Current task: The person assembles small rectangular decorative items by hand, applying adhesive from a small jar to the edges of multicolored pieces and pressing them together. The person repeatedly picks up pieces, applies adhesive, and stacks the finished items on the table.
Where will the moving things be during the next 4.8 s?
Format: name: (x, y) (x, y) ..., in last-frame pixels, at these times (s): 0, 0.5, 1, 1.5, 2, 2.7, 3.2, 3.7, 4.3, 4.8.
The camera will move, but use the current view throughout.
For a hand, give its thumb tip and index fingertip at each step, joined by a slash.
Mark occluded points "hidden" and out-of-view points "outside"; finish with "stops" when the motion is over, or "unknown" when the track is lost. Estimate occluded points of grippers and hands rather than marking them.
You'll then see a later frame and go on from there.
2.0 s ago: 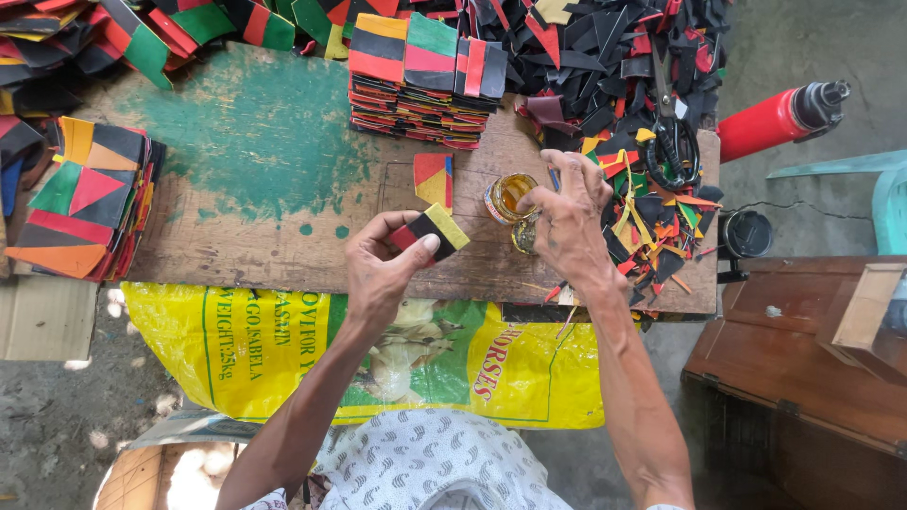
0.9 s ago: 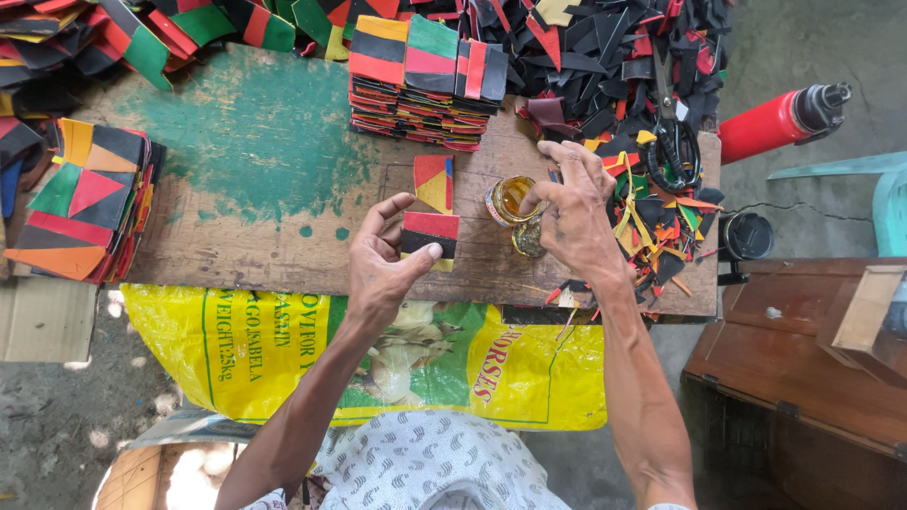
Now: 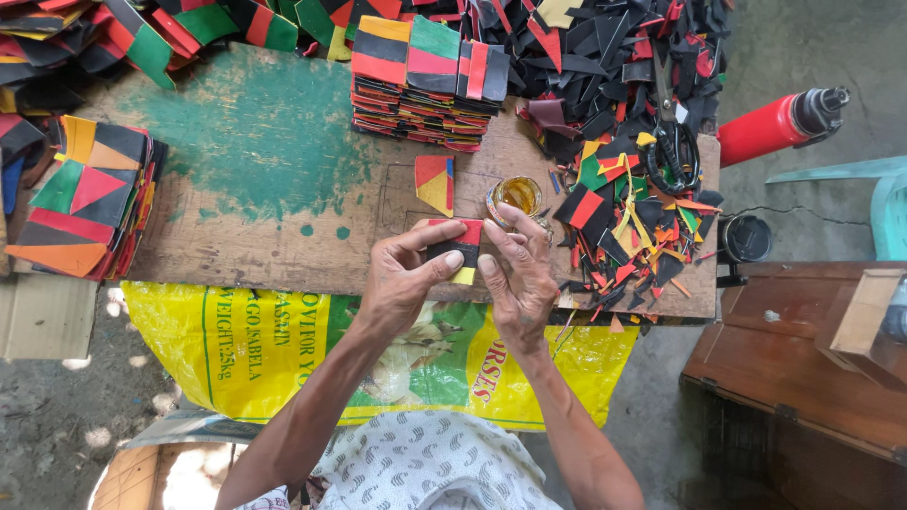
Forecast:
red, black and yellow striped leather patch: (453, 249) (454, 250) (450, 246) (446, 241) (445, 238) (442, 234) (438, 231) (447, 244) (421, 185) (433, 182)
left hand: (459, 262)/(463, 228) (459, 264)/(463, 228) (457, 259)/(461, 224) (451, 255)/(455, 220) (458, 257)/(453, 216) (454, 254)/(448, 210) (447, 253)/(441, 212) (461, 265)/(457, 222) (425, 194)/(423, 165) (436, 192)/(430, 162)
right hand: (481, 256)/(488, 222) (482, 261)/(488, 225) (478, 269)/(480, 246) (480, 279)/(481, 251) (495, 284)/(496, 251) (475, 289)/(474, 258) (480, 298)/(474, 257) (480, 274)/(479, 225) (499, 285)/(500, 262) (491, 292)/(493, 268)

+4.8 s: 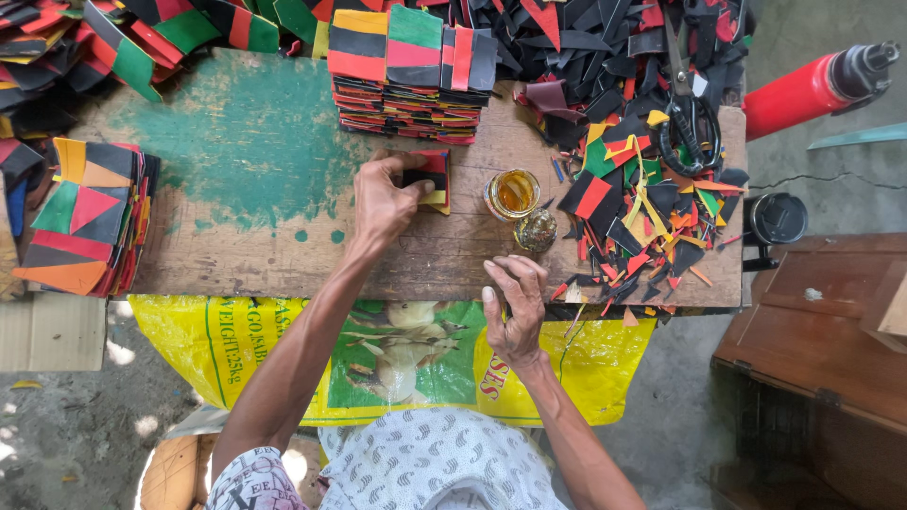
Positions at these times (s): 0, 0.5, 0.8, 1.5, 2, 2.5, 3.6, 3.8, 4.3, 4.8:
narrow red leather strip: (462, 58) (462, 58) (462, 58) (462, 58) (462, 58) (462, 58) (464, 40) (445, 3) (407, 161) (415, 239)
left hand: (429, 188)/(422, 158) (429, 194)/(421, 170) (438, 182)/(433, 166) (457, 91)/outside (457, 85)/outside (458, 84)/outside (457, 66)/(498, 6) (448, 27)/outside (399, 161)/(396, 151) (419, 236)/(403, 237)
right hand: (488, 289)/(489, 265) (490, 287)/(491, 263) (493, 280)/(494, 256) (524, 108)/(564, 25) (506, 103)/(543, 17) (502, 102)/(534, 17) (505, 103)/(512, 15) (505, 100)/(510, 15) (522, 92)/(497, 47) (544, 224)/(510, 196)

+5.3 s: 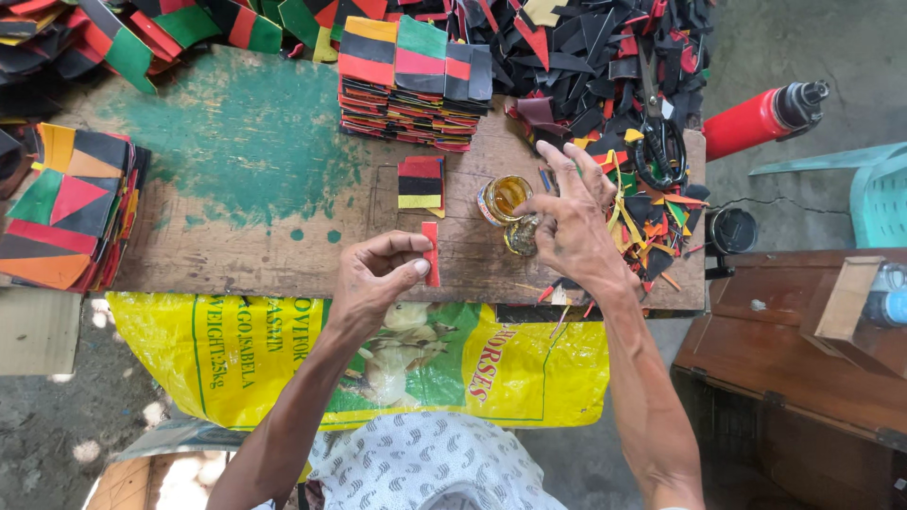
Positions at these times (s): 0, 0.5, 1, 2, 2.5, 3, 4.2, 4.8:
narrow red leather strip: (431, 254) (448, 256) (448, 253) (465, 249) (456, 240) (447, 235) (447, 257) (457, 253)
left hand: (424, 265)/(427, 245) (438, 271)/(440, 245) (440, 270)/(444, 231) (456, 271)/(459, 224) (451, 264)/(451, 219) (442, 256)/(438, 213) (443, 257)/(433, 219) (449, 269)/(450, 229)
right hand: (549, 229)/(522, 215) (548, 220)/(520, 212) (544, 224)/(523, 221) (475, 263)/(477, 223) (471, 283)/(465, 259) (473, 299)/(461, 279) (516, 241)/(512, 217) (470, 265)/(472, 226)

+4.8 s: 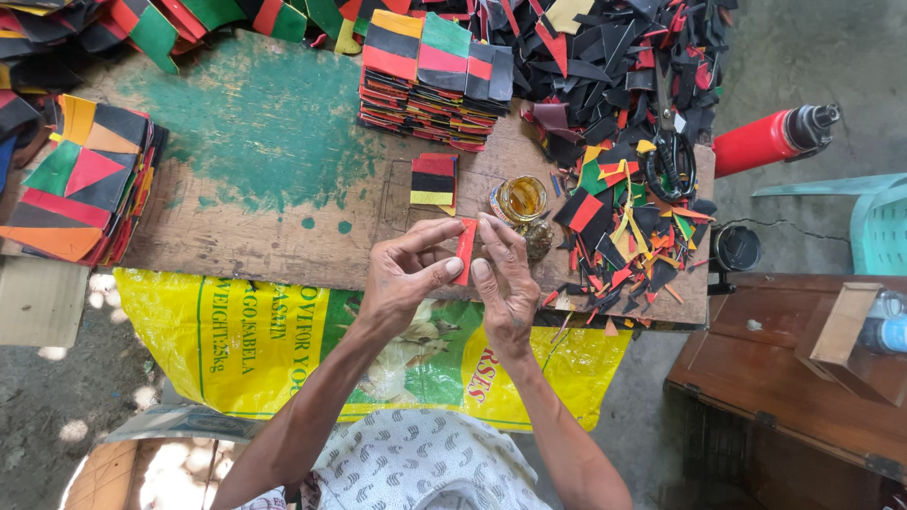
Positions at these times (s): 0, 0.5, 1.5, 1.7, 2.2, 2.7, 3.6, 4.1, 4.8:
narrow red leather strip: (465, 251) (463, 247) (451, 236) (455, 236) (425, 204) (446, 179) (448, 179) (456, 176) (448, 178)
left hand: (456, 266)/(458, 226) (455, 264)/(458, 223) (446, 250)/(443, 210) (452, 254)/(447, 211) (427, 222)/(418, 185) (436, 190)/(444, 156) (422, 166)/(440, 139) (444, 172)/(456, 147) (497, 96)/(507, 37)
right hand: (477, 263)/(482, 224) (475, 275)/(475, 238) (479, 293)/(477, 258) (472, 284)/(472, 235) (479, 283)/(477, 258) (462, 249)/(502, 193) (459, 243)/(487, 176) (540, 231)/(528, 208) (553, 217)/(536, 208)

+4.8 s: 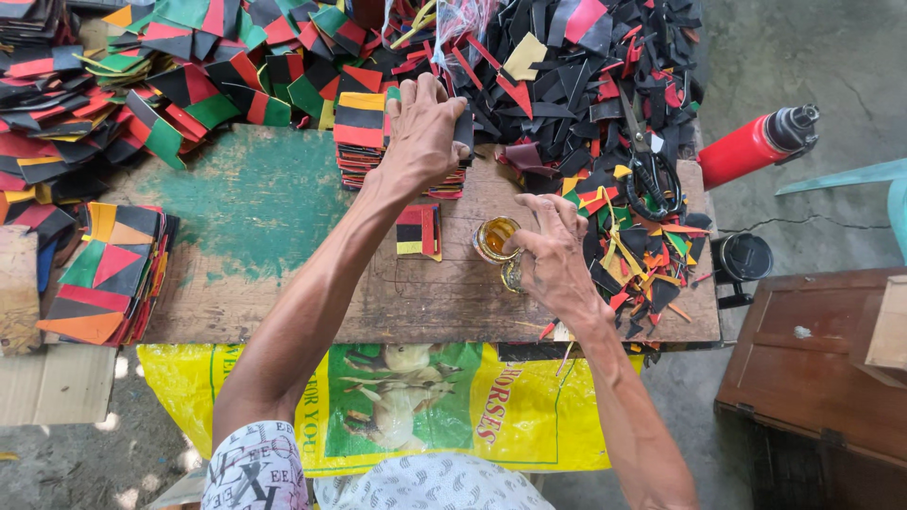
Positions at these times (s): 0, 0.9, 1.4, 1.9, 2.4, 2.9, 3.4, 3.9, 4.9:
small black leather rectangle: (463, 130) (459, 201) (450, 288) (444, 302) (443, 303) (441, 299) (444, 304) (414, 266) (426, 223)
left hand: (463, 154)/(462, 104) (453, 202)/(445, 192) (436, 300)/(438, 282) (437, 320)/(439, 286) (436, 320)/(439, 286) (437, 315)/(438, 283) (442, 321)/(443, 287) (419, 281)/(411, 257) (424, 241)/(423, 222)
right hand: (528, 255)/(509, 249) (526, 247)/(505, 246) (486, 286)/(480, 267) (457, 303)/(451, 274) (462, 312)/(451, 284) (469, 320)/(451, 303) (467, 317)/(452, 279) (483, 339)/(455, 321) (509, 303)/(496, 281)

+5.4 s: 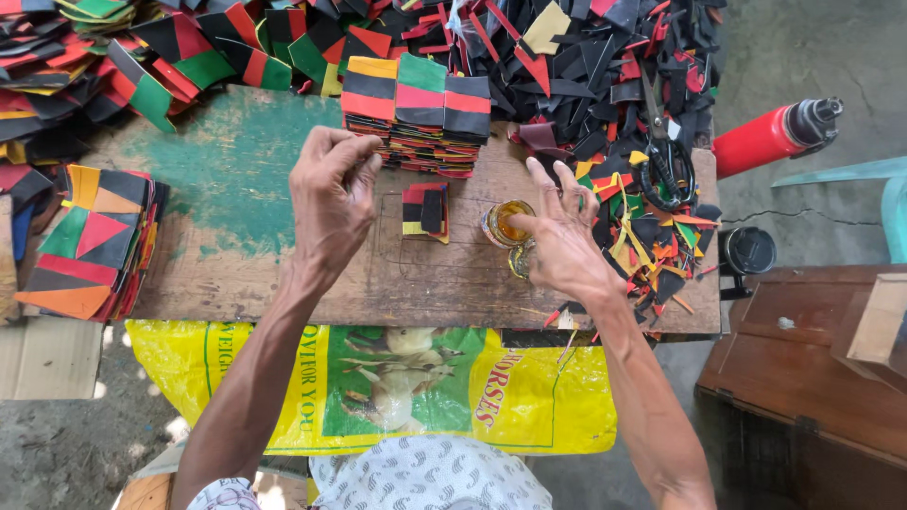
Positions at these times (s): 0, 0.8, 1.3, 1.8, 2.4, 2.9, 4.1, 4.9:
red, black and golden-yellow striped leather patch: (370, 86) (370, 86) (389, 78) (387, 76) (372, 231) (427, 277) (446, 298) (436, 290)
left hand: (377, 160)/(378, 141) (386, 105)/(376, 32) (387, 103)/(381, 42) (378, 79)/(374, 11) (369, 244)/(371, 214) (429, 281)/(425, 245) (452, 314)/(451, 277) (442, 306)/(440, 269)
right hand: (545, 258)/(509, 226) (556, 238)/(529, 225) (550, 237)/(524, 230) (554, 239)/(528, 232) (540, 250)/(516, 243) (471, 278)/(475, 244) (477, 317)/(474, 289) (487, 320)/(477, 290)

